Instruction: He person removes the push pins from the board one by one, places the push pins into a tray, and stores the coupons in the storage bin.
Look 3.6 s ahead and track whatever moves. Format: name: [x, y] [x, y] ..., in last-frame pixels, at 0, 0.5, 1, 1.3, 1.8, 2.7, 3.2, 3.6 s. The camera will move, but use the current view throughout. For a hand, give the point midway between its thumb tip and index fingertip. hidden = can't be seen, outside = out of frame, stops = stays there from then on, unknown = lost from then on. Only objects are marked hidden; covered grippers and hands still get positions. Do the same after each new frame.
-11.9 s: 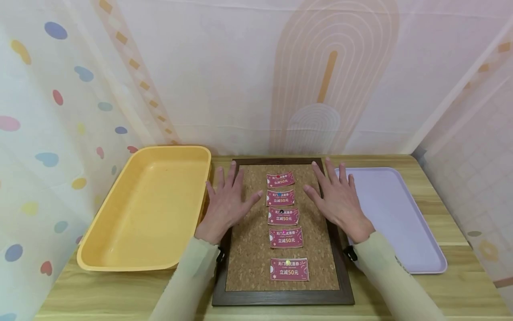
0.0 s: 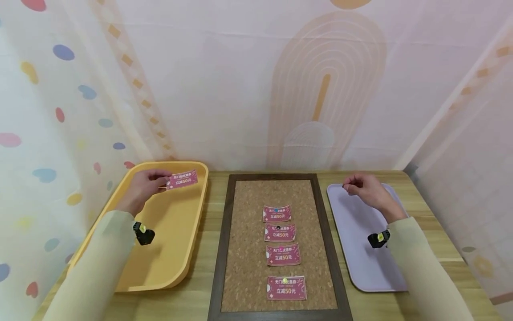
pink coupon: [182, 179] [178, 186] [180, 194] [180, 197] stops
red push pin: [343, 186] [341, 192] [341, 195] [341, 196] [340, 196] [341, 197] hidden hidden
left hand: [162, 176] [157, 183] [159, 190] [160, 193] [159, 191] [175, 173] [197, 176] [217, 185]
right hand: [331, 187] [329, 192] [330, 195] [329, 196] [329, 196] [325, 185] [315, 186] [302, 192]

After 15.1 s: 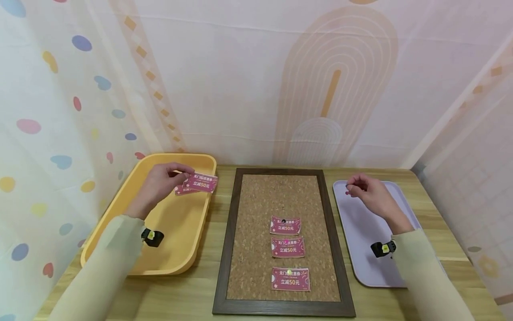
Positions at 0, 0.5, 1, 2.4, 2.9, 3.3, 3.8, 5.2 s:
pink coupon: [200, 183] [188, 184] [181, 187] [186, 203] stops
blue push pin: [348, 185] [354, 186] [357, 188] [350, 196] [350, 197] [350, 197] [350, 197] hidden
left hand: [180, 174] [169, 177] [162, 181] [167, 197] [163, 195] [167, 182] [180, 177] [231, 199]
right hand: [335, 187] [340, 186] [344, 187] [337, 195] [336, 194] [337, 191] [333, 187] [307, 196]

